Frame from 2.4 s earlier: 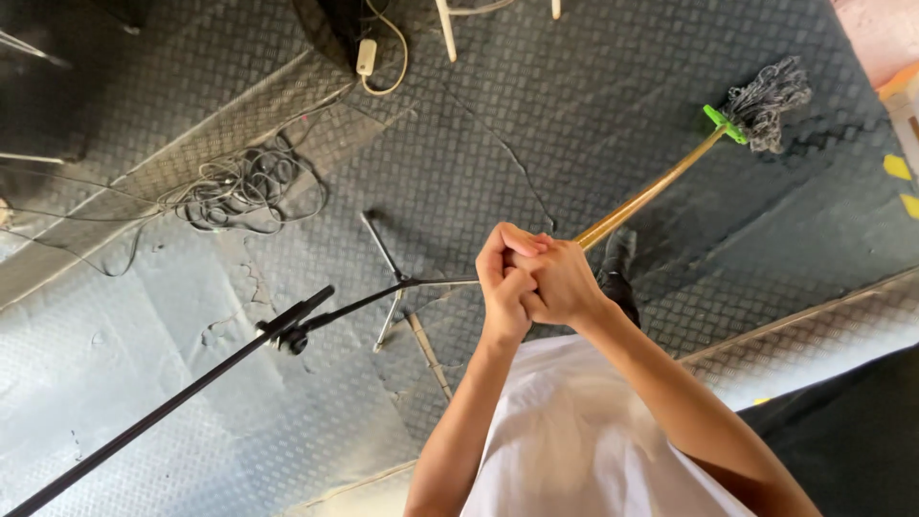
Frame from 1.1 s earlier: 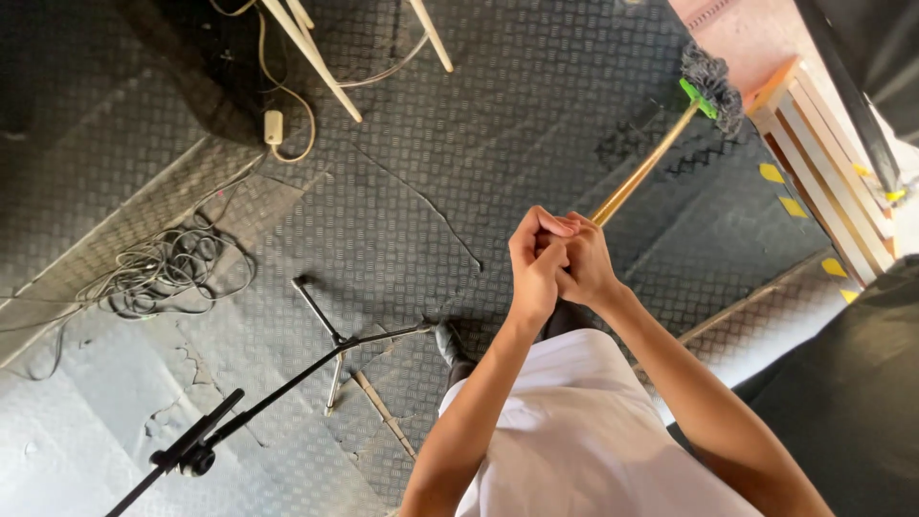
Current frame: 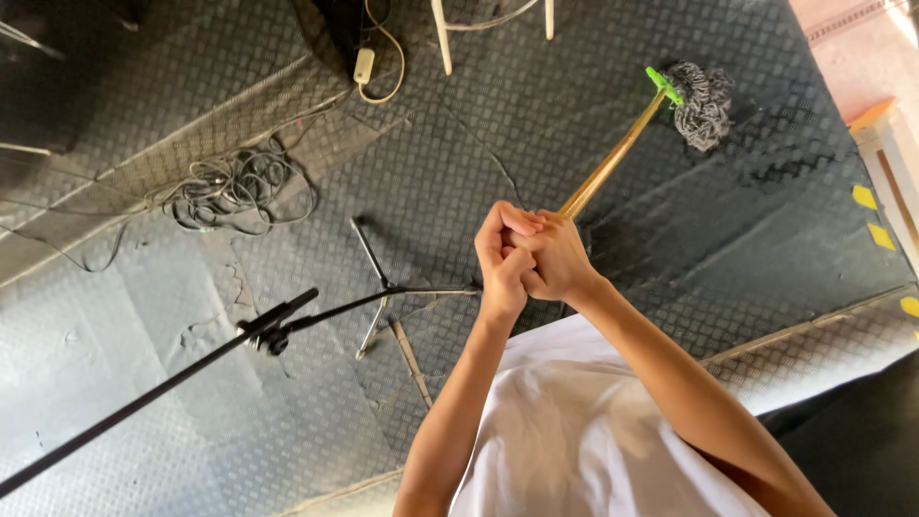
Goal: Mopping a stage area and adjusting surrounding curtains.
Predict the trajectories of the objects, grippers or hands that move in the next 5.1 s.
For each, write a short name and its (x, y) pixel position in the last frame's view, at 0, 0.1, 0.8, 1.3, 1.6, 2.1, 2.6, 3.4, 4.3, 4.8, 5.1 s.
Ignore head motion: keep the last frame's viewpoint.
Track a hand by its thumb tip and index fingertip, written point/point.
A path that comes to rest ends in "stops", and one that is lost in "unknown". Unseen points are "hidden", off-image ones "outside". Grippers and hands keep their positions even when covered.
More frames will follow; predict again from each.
string mop with yellow wooden handle and green clamp: (619, 152) (660, 114) outside (663, 93) (559, 163) (620, 35) outside outside outside outside outside
left hand: (526, 251)/(529, 235) (557, 229)/(558, 213) (676, 121)/(680, 111) (583, 211)/(590, 194) (508, 291)/(507, 274) (568, 172)/(568, 149) (657, 26)/outside outside (906, 30)/(901, 14) outside outside
right hand: (519, 266)/(522, 255) (547, 245)/(548, 237) (662, 142)/(657, 140) (558, 214)/(575, 220) (485, 292)/(506, 293) (545, 182)/(553, 179) (640, 43)/(636, 39) outside (876, 72)/(868, 60) outside outside

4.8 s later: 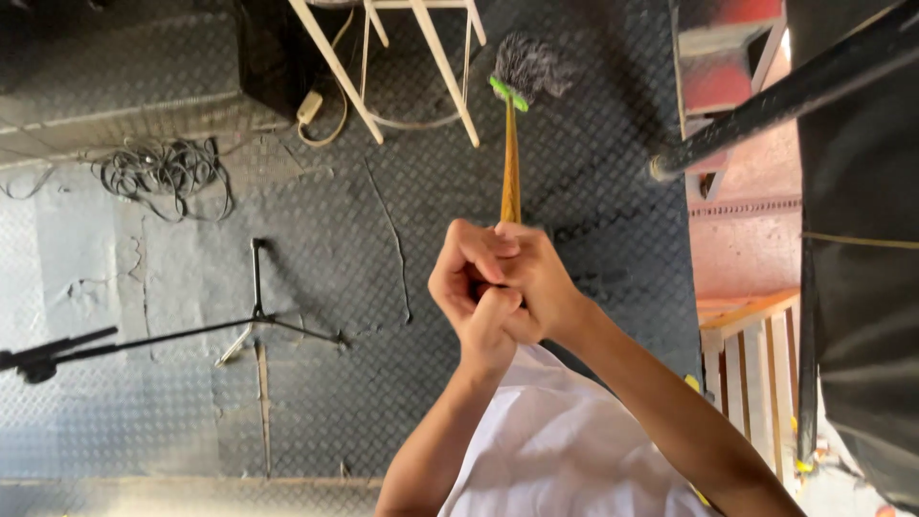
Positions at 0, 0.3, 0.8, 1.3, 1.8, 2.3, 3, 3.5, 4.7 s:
string mop with yellow wooden handle and green clamp: (511, 161) (508, 133) (492, 232) (498, 228) (505, 166) outside outside outside outside
left hand: (501, 294)/(493, 278) (488, 266)/(470, 258) (507, 359)/(494, 345) (471, 361)/(461, 341) (492, 287)/(482, 276) (565, 104)/(543, 101) outside outside outside/(534, 22)
right hand: (486, 308)/(492, 291) (475, 283)/(485, 267) (503, 368)/(509, 352) (473, 369)/(472, 352) (474, 311)/(473, 304) (518, 156)/(528, 140) outside outside (523, 92)/(531, 82)

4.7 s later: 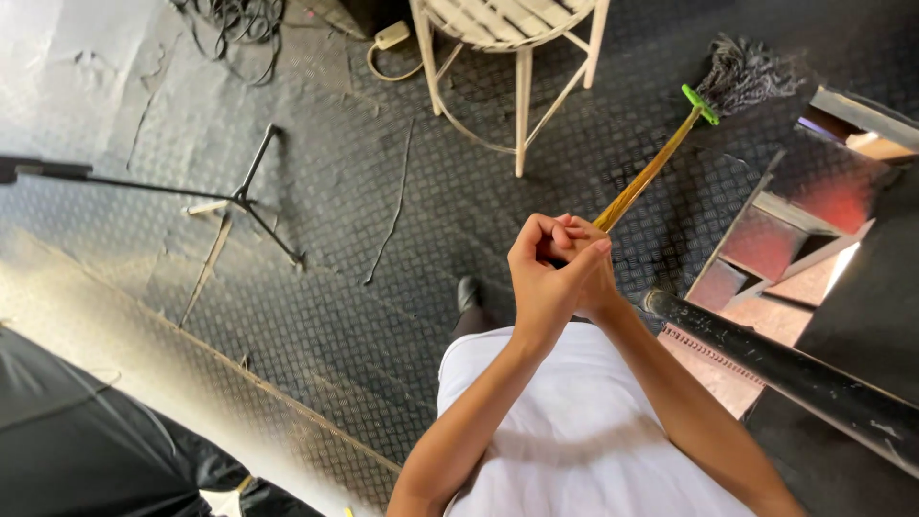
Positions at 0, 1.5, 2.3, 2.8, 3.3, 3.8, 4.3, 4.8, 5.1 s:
string mop with yellow wooden handle and green clamp: (655, 167) (175, 373) (2, 470) (32, 469) (164, 375) (262, 314) (191, 346) (206, 319) (174, 299)
left hand: (604, 241)/(568, 246) (118, 411)/(109, 418) outside (42, 485)/outside (173, 411)/(170, 441) (237, 363)/(258, 381) (138, 440)/(168, 434) (190, 389)/(207, 393) (150, 362)/(178, 368)
right hand: (536, 264)/(548, 260) (148, 419)/(158, 412) outside outside (100, 482)/(106, 477) (178, 430)/(181, 420) (74, 497)/(86, 488) (129, 451)/(135, 445) (66, 428)/(80, 418)

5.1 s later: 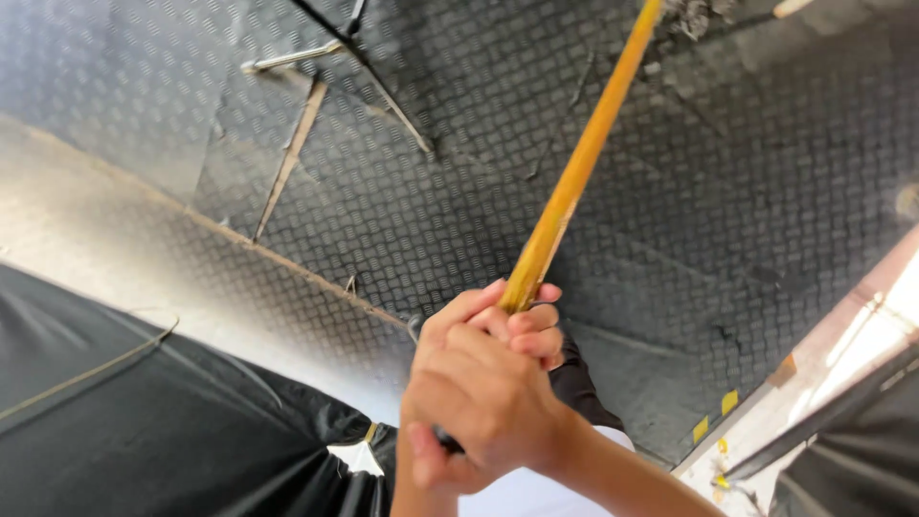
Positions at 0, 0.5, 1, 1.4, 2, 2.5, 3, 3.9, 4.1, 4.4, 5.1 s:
string mop with yellow wooden handle and green clamp: (593, 141) (500, 201) (385, 284) (494, 190) (629, 56) (382, 280) (209, 391) (284, 183) (220, 291) (154, 476) (181, 454)
left hand: (490, 283)/(548, 292) (417, 322)/(469, 289) (358, 390)/(353, 346) (447, 292)/(447, 266) (553, 191)/(554, 181) (334, 404)/(335, 383) outside/(176, 510) (275, 315)/(285, 305) (234, 411)/(240, 396) outside outside
right hand: (411, 427)/(431, 404) (428, 390)/(423, 369) (354, 394)/(352, 391) (435, 308)/(443, 309) (524, 220)/(542, 221) (313, 416)/(332, 407) outside (272, 346)/(296, 337) (226, 436)/(258, 422) outside outside

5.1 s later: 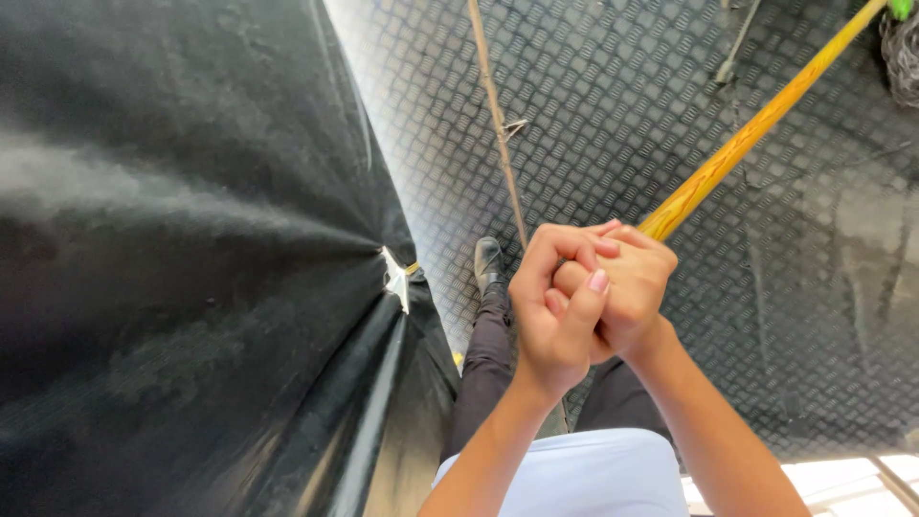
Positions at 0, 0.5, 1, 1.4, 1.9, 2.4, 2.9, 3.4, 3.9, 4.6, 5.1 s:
string mop with yellow wooden handle and green clamp: (761, 124) outside outside (901, 228) (788, 335) outside outside (783, 438) outside outside outside
left hand: (598, 279)/(595, 269) outside outside (680, 357)/(681, 339) outside/(599, 495) (802, 308)/(806, 293) (864, 287)/(864, 276) outside outside outside outside
right hand: (546, 285)/(566, 288) outside (902, 196)/(905, 193) (621, 353)/(635, 351) (527, 483)/(546, 481) (731, 328)/(744, 319) (797, 325)/(806, 310) outside outside outside outside

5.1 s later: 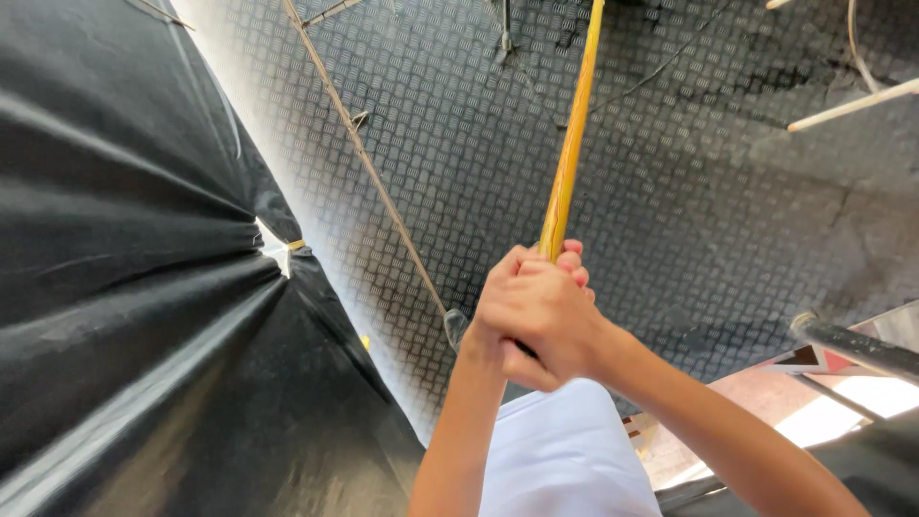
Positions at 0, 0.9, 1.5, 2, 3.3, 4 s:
string mop with yellow wooden handle and green clamp: (579, 115) (521, 181) (492, 154) (413, 216) (427, 183) (522, 106)
left hand: (547, 252)/(576, 248) (497, 284)/(516, 294) (443, 339)/(431, 339) (305, 455)/(299, 450) (383, 305)/(396, 318) (462, 231)/(454, 235)
right hand: (509, 357)/(511, 331) (517, 353)/(490, 315) (443, 335)/(439, 319) (319, 436)/(320, 420) (387, 302)/(408, 300) (472, 230)/(467, 216)

